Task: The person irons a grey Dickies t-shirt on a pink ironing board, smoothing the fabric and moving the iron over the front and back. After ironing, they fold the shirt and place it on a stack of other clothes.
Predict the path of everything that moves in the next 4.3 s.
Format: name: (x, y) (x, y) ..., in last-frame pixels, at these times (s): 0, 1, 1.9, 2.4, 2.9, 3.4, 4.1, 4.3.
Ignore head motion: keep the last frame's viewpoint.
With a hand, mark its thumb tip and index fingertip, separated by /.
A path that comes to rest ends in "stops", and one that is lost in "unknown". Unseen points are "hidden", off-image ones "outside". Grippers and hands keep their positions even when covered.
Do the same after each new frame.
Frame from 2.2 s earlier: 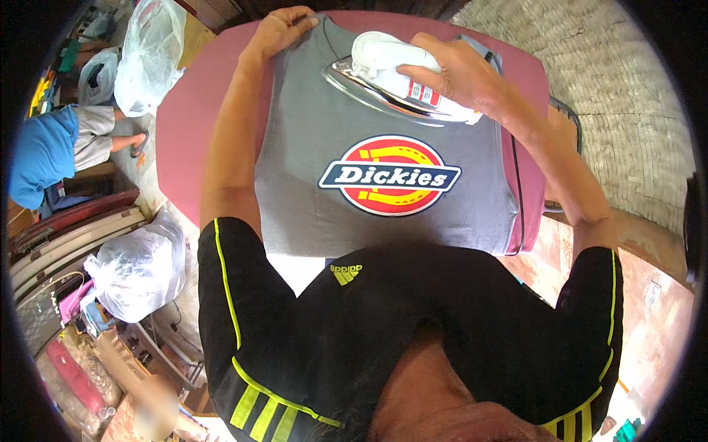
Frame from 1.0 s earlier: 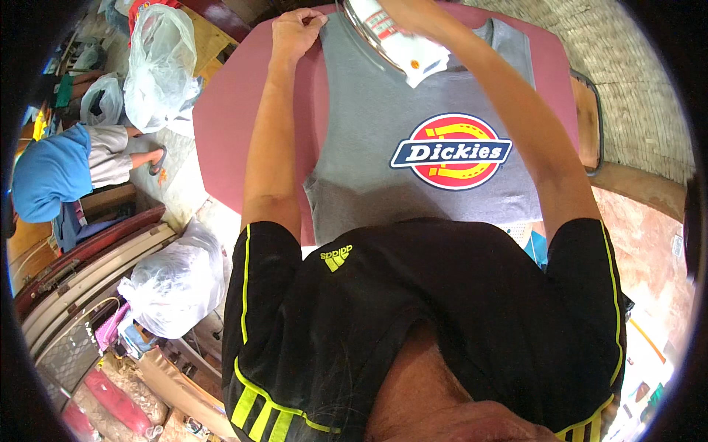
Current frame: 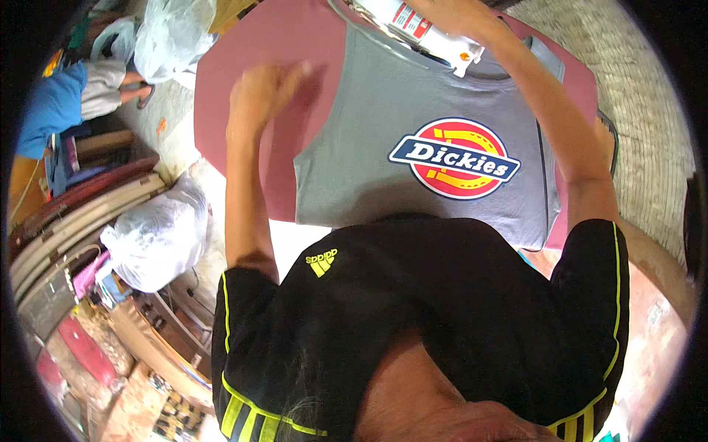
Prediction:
white and chrome clothes iron: (412, 28) (322, 139) (328, 115) (322, 136) (320, 202) (324, 212) (573, 82) (530, 73)
left hand: (309, 70)/(284, 85) (302, 205)/(278, 202) (309, 183)/(296, 188) (301, 206)/(305, 196) (301, 210)/(312, 205) (291, 235)/(285, 228) (423, 51)/(405, 17) (411, 25)/outside
right hand: outside (324, 130)/(308, 113) (313, 107)/(311, 94) (319, 127)/(307, 110) (323, 196)/(306, 180) (330, 207)/(314, 182) (588, 69)/(583, 60) (538, 60)/(538, 50)

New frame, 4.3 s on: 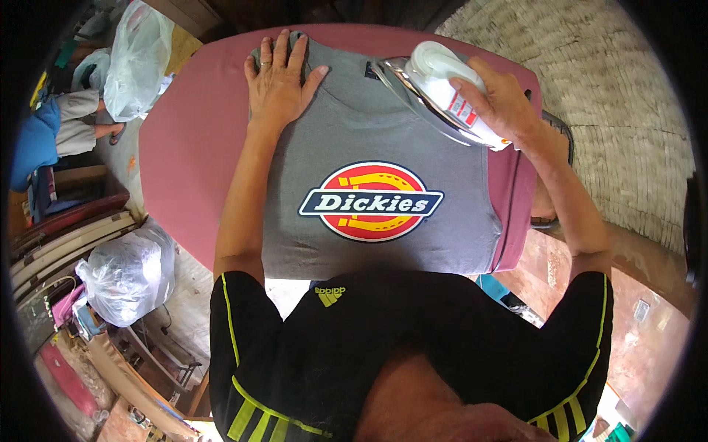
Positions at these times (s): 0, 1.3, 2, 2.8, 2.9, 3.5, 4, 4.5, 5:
white and chrome clothes iron: (447, 97) (397, 118) (494, 115) (491, 177) (493, 218) (487, 277) (494, 166) (500, 125) (468, 119)
left hand: (324, 68)/(304, 36) (317, 59)/(303, 31) (419, 139)/(428, 104) (412, 128)/(421, 95) (410, 124)/(419, 92) (408, 121)/(417, 88) (411, 126)/(421, 94) (306, 62)/(293, 35) (295, 49)/(281, 28)
right hand: (452, 82)/(458, 69) (411, 118)/(423, 97) (502, 99)/(517, 92) (501, 161)/(513, 148) (501, 205)/(513, 190) (498, 282)/(508, 276) (508, 149)/(521, 142) (510, 103)/(522, 99) (479, 111)/(485, 95)

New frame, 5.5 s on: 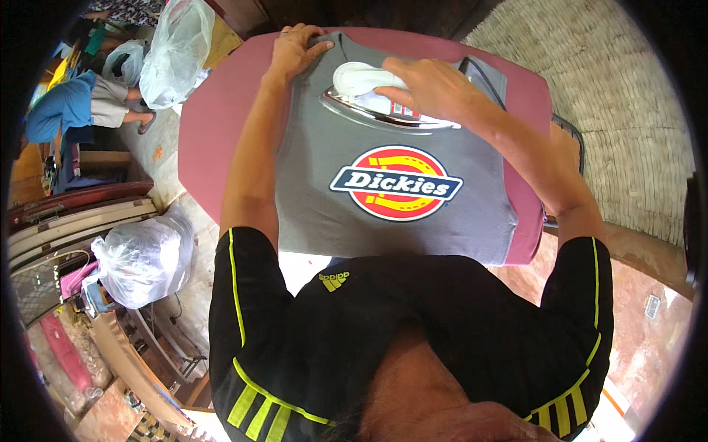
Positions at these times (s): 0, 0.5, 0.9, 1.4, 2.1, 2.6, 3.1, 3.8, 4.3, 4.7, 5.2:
white and chrome clothes iron: (387, 97) (353, 49) (355, 54) (472, 90) (376, 82) (305, 136) (261, 203) (587, 263) (442, 271) (475, 251) (512, 262)
left hand: (326, 42)/(320, 33) (301, 45)/(295, 48) (300, 46)/(296, 46) (307, 47)/(295, 47) (269, 59)/(262, 60) (261, 194)/(252, 196) (252, 243)/(236, 241) (359, 194)/(349, 165) (359, 197)/(349, 165) (358, 201)/(349, 167) (355, 201)/(344, 168)
right hand: (380, 93)/(391, 76) (338, 15)/(362, 20) (339, 28)/(357, 26) (474, 70)/(475, 65) (369, 65)/(372, 55) (304, 129)/(300, 114) (245, 203)/(246, 180) (606, 259)/(621, 229) (450, 283)/(463, 268) (490, 258)/(502, 257) (534, 257)/(535, 259)

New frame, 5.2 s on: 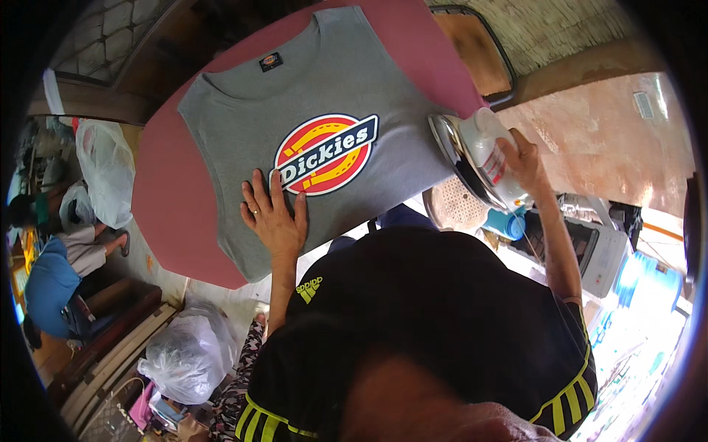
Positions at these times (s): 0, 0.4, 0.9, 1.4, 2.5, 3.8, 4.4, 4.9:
white and chrome clothes iron: (482, 159) (493, 63) (480, 51) (484, 47) (494, 59) hidden hidden hidden
grey sleeveless Dickies shirt: (316, 137) (316, 137) (316, 137) (316, 137) (316, 137) (450, 401) (533, 436) outside
left hand: (301, 194)/(275, 173) (273, 211)/(247, 199) (249, 243)/(222, 246) (252, 234)/(222, 241) (242, 241)/(222, 249) (521, 407)/(516, 412) (589, 398)/(587, 402) (586, 402)/(584, 406)
right hand: (498, 142)/(502, 143) (498, 40)/(501, 43) (482, 22)/(490, 22) (484, 19)/(486, 32) (466, 103)/(475, 91) (230, 434)/(212, 430) outside outside

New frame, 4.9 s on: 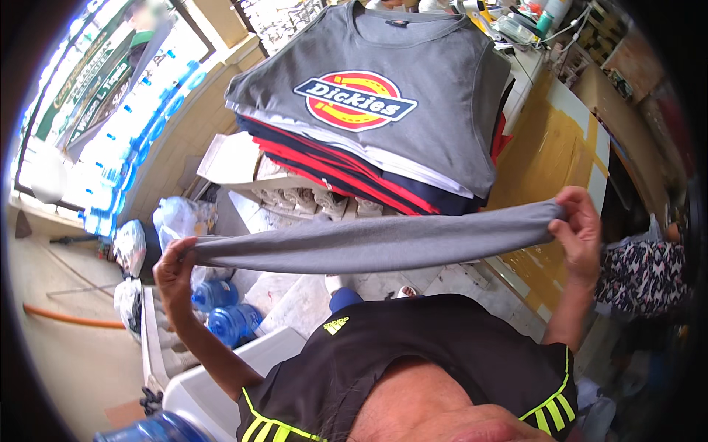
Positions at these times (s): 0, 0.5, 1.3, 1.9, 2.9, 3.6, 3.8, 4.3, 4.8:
grey sleeveless Dickies shirt: (376, 243) (342, 79) (364, 75) (361, 81) stops
left hand: (190, 252)/(190, 239) outside (240, 91)/(243, 85) (227, 101)/(231, 97) (344, 30)/(349, 11) (108, 194)/(121, 206) (117, 198)/(127, 221) (203, 200)/(199, 193) outside

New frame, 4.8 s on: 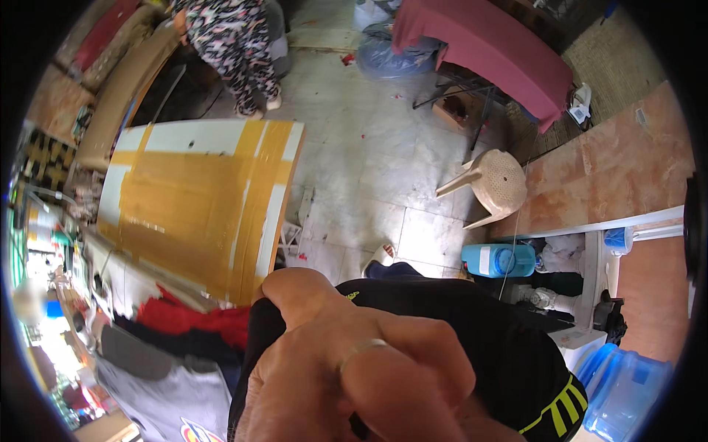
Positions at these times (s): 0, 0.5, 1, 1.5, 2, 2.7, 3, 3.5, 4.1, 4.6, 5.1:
left hand: outside outside outside outside (468, 13)/(468, 4) outside outside outside outside (462, 1)/outside (533, 73)/(546, 72)
right hand: (441, 290)/(442, 286) (468, 234)/(468, 233) (466, 181)/(466, 183) (485, 122)/(485, 123) (506, 45)/(512, 39) (507, 49)/(523, 53) (505, 49)/(522, 53) (506, 49)/(519, 51) (500, 39)/(512, 42) (499, 40)/(511, 41) (417, 107)/(420, 114)

